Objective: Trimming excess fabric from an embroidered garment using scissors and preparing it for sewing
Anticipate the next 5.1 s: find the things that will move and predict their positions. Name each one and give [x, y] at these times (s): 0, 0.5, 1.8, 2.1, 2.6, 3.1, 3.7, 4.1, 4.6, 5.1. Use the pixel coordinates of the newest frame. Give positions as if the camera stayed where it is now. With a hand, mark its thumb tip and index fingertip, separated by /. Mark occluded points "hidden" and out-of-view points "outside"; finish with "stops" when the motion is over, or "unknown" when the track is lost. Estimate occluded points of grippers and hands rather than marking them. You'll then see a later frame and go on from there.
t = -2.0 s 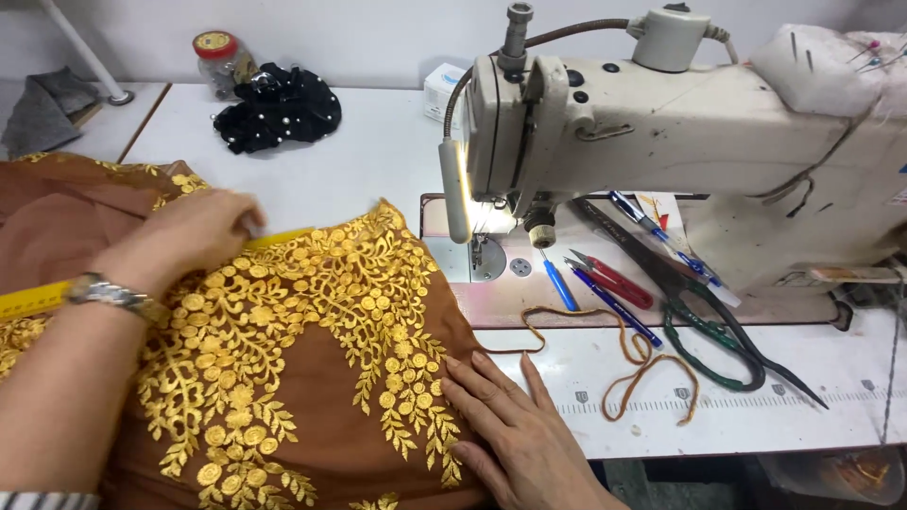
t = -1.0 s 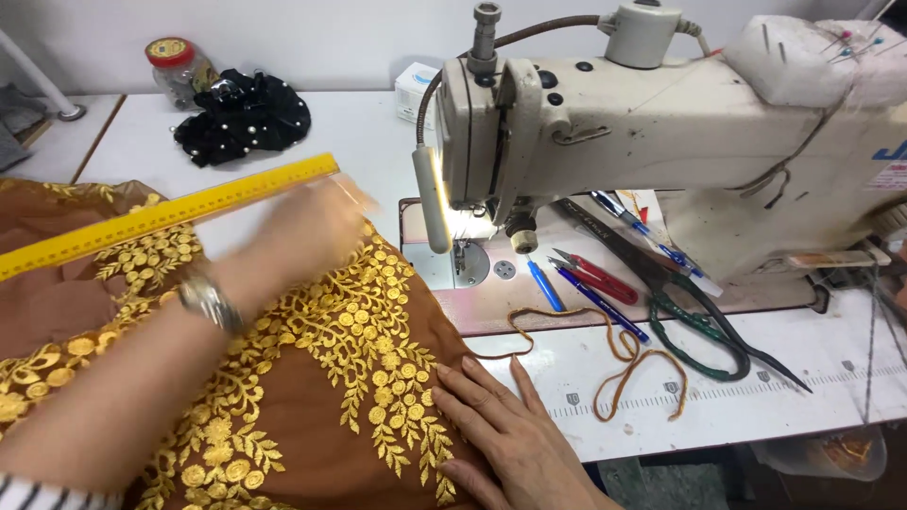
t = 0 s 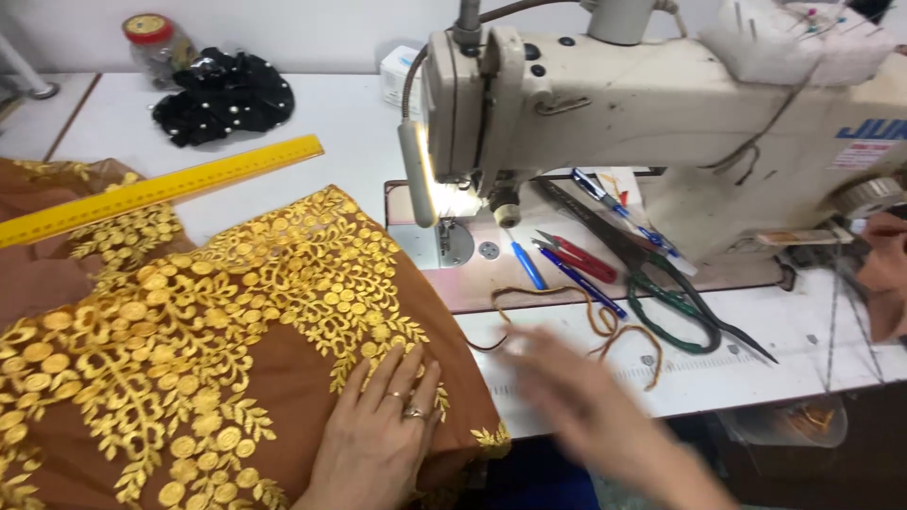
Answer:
large green-handled scissors: [642, 261] [648, 265] [614, 461] [543, 432] [550, 427] [546, 428] [545, 421] [511, 381] [504, 373] [491, 353]
left hand: [429, 418]/[436, 364] [455, 422]/[466, 392] [466, 396]/[460, 395] [465, 402]/[462, 395] [464, 396]/[461, 390] [464, 397]/[461, 391] [464, 394]/[459, 393] [463, 395]/[462, 393] [465, 391]/[461, 391] [461, 398]/[459, 396]
right hand: [527, 381]/[501, 352] [679, 316]/[654, 242] [644, 468]/outside [548, 422]/[538, 475] [551, 447]/[571, 406] [570, 505]/[559, 417] [571, 481]/[552, 450] [504, 387]/[524, 426] [492, 377]/[498, 409] [484, 351]/[508, 397]

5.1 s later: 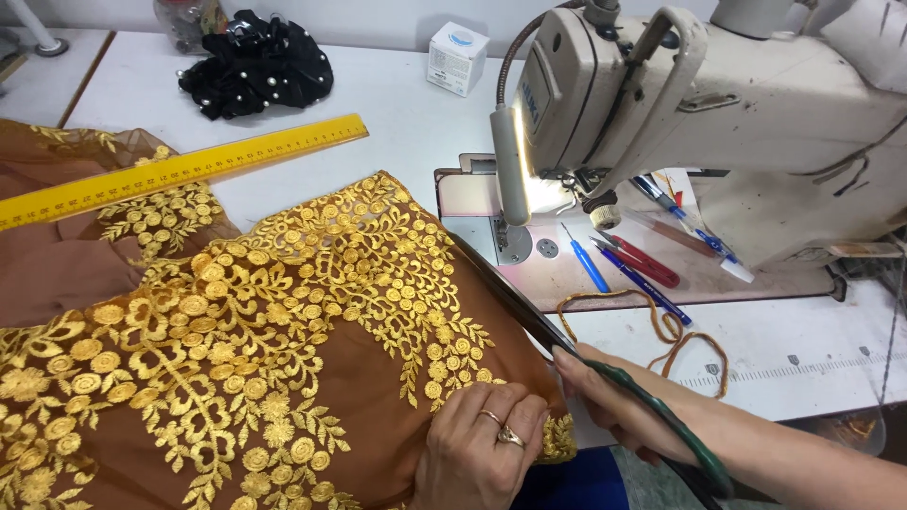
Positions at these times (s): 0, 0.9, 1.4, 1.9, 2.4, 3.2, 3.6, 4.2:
large green-handled scissors: [574, 354] [560, 343] [561, 342] [567, 339] [529, 295] [529, 299] [556, 320] [561, 316]
brown garment with gold embroidery: [266, 337] [261, 342] [260, 342] [257, 342] [256, 345] [258, 343] [266, 351] [275, 357]
left hand: [544, 401]/[540, 399] [544, 404]/[537, 405] [542, 403]/[536, 405] [543, 406]/[535, 407] [556, 405]/[532, 410] [520, 396]/[522, 382] [521, 395]/[459, 292] [381, 201]/[438, 184]
right hand: [558, 350]/[579, 399] [536, 330]/[575, 377] [532, 327]/[583, 379] [549, 321]/[571, 382] [505, 284]/[533, 340] [499, 297]/[542, 334] [535, 312]/[550, 366] [537, 313]/[578, 354]

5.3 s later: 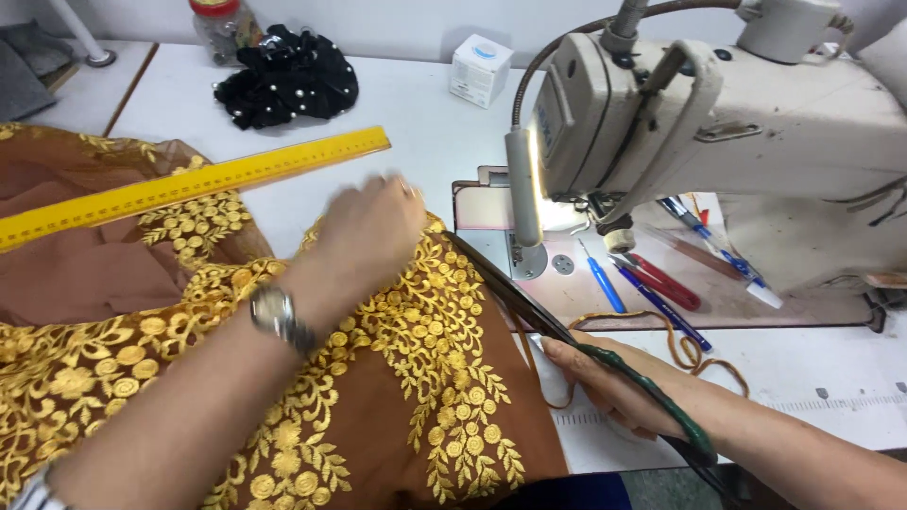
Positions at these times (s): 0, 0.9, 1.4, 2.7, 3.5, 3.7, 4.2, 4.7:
large green-handled scissors: [571, 343] [549, 326] [551, 325] [526, 296] [544, 296] [555, 301] [515, 278] [521, 276]
brown garment with gold embroidery: [291, 366] [280, 355] [281, 355] [271, 356] stops
left hand: [403, 217]/[401, 217] [445, 271]/[425, 228] [444, 271]/[424, 227] [438, 269]/[414, 233] [456, 280]/[398, 204] [452, 277]/[400, 204] [452, 280]/[399, 214] [453, 280]/[399, 215]
right hand: [548, 342]/[573, 378] [528, 316]/[560, 365] [528, 314]/[579, 362] [499, 284]/[517, 337] [526, 294]/[554, 345] [533, 295]/[561, 348] [485, 265]/[514, 321] [493, 283]/[531, 315]

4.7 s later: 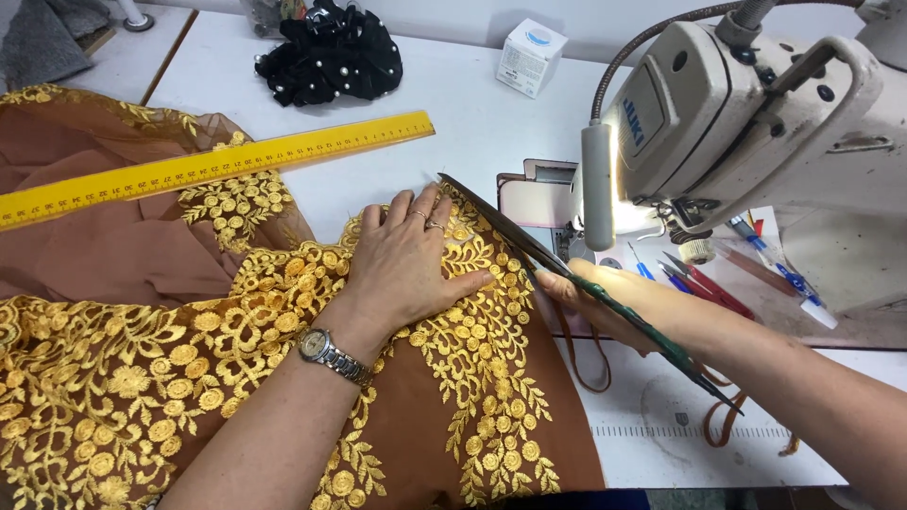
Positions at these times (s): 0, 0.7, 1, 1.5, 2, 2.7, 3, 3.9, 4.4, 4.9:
large green-handled scissors: [571, 276] [575, 277] [575, 276] [690, 362] [776, 438] [618, 294] [605, 290] [609, 292] [876, 427] [794, 309]
brown garment with gold embroidery: [308, 343] [310, 344] [309, 343] [312, 348] [331, 336] [302, 347] [301, 348] [302, 347] [331, 336] [330, 340]
left hand: [503, 277]/[446, 205] [505, 276]/[448, 206] [504, 276]/[448, 205] [493, 273]/[451, 192] [491, 275]/[466, 216] [493, 282]/[460, 234] [493, 280]/[459, 233] [494, 279]/[460, 233] [485, 274]/[464, 220] [480, 275]/[459, 224]
right hand: [542, 282]/[578, 317] [561, 284]/[589, 307] [560, 282]/[590, 305] [672, 393]/[709, 399] [778, 473]/[749, 461] [600, 313]/[623, 321] [576, 306]/[615, 306] [581, 306]/[619, 307] [843, 451]/[862, 443] [790, 346]/[803, 297]

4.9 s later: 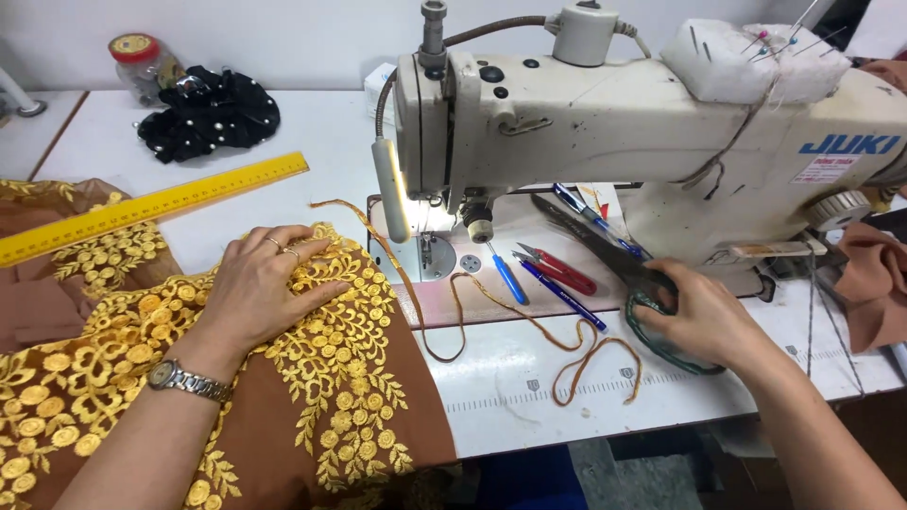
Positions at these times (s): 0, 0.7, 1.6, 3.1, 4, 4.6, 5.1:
brown garment with gold embroidery: [196, 368] [185, 376] [212, 363] [232, 360] [234, 361] [265, 361] [292, 335]
thin brown fabric strip: [496, 302] [496, 302] [557, 342] [554, 345] [529, 362] [652, 385] [833, 417]
right hand: [637, 312]/[647, 267] [474, 340]/[444, 324] [618, 351]/[603, 339] [541, 394]/[533, 349] [503, 431]/[518, 355] [668, 418]/[646, 397] [821, 419]/[831, 418]

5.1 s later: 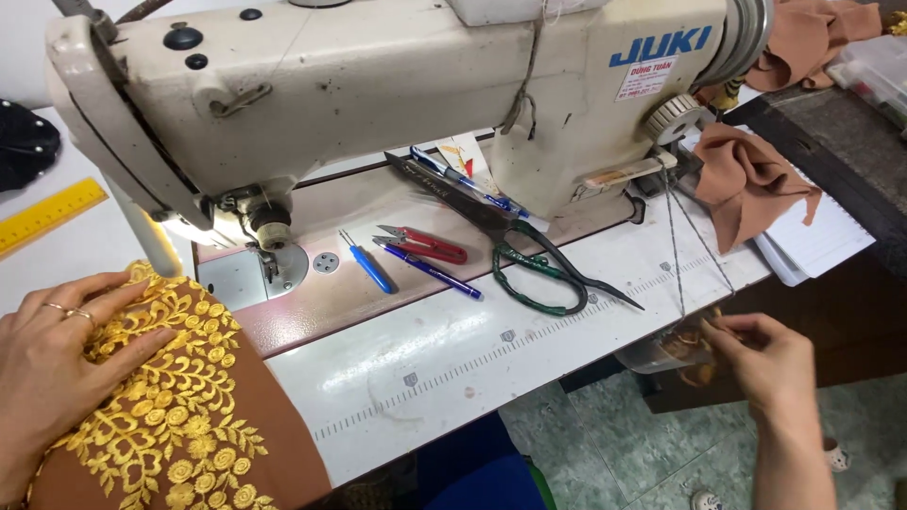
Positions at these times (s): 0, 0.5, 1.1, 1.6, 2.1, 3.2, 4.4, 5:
brown garment with gold embroidery: [128, 404] [127, 407] [76, 459] outside outside outside outside outside
thin brown fabric strip: [716, 320] [686, 346] [686, 346] [686, 346] [686, 346] [686, 346] hidden hidden
left hand: [161, 336]/[144, 281] [161, 338]/[143, 284] [165, 342]/[147, 292] [164, 342]/[136, 298] outside outside [120, 398]/[116, 361] [116, 343]/[77, 303]
right hand: [706, 325]/[715, 321] [710, 334]/[702, 332] [721, 312]/[731, 329] outside/[357, 431] outside [134, 312]/[148, 336] [322, 368]/[315, 379] [330, 363]/[322, 374]

